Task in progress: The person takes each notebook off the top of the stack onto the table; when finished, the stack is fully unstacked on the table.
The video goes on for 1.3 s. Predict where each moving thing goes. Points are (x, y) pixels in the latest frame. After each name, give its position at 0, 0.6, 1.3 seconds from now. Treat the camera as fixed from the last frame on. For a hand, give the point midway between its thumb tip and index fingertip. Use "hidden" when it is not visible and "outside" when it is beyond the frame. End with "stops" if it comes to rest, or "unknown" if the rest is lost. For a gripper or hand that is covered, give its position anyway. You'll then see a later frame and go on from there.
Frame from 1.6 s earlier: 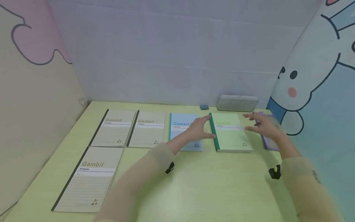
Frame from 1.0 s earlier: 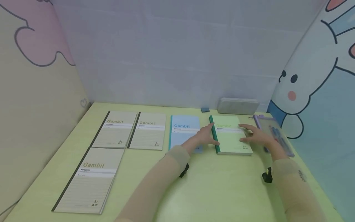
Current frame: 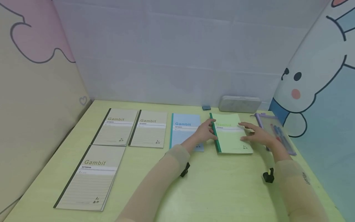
right hand: (239, 131) (238, 128) (236, 123)

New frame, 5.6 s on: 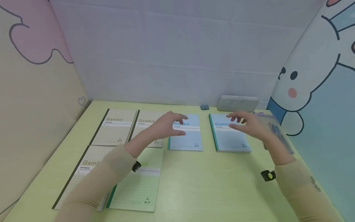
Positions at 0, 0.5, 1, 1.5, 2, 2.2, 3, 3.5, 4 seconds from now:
blue Gambit notebook: (229, 132) (229, 132) (229, 132) (229, 131) (230, 130) (231, 129) (227, 125) (223, 118) (214, 121)
left hand: (186, 127) (212, 129) (217, 130) (216, 129) (218, 128) (218, 130) (214, 122) (207, 113) (198, 116)
right hand: (227, 121) (238, 125) (236, 131) (236, 131) (236, 131) (236, 131) (237, 123) (233, 114) (226, 116)

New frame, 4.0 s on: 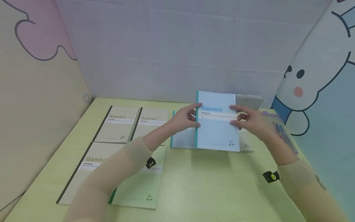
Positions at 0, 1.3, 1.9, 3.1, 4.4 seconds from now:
blue Gambit notebook: (217, 120) (190, 176) (190, 179) stops
left hand: (200, 114) (176, 165) (176, 169) (216, 133) (222, 130)
right hand: (229, 115) (202, 164) (201, 167) (239, 125) (240, 131)

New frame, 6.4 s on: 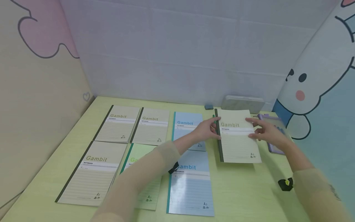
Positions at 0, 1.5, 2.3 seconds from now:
beige Gambit notebook: (237, 135) (244, 187) (244, 185)
left hand: (220, 127) (223, 170) (225, 163)
right hand: (246, 127) (249, 168) (250, 160)

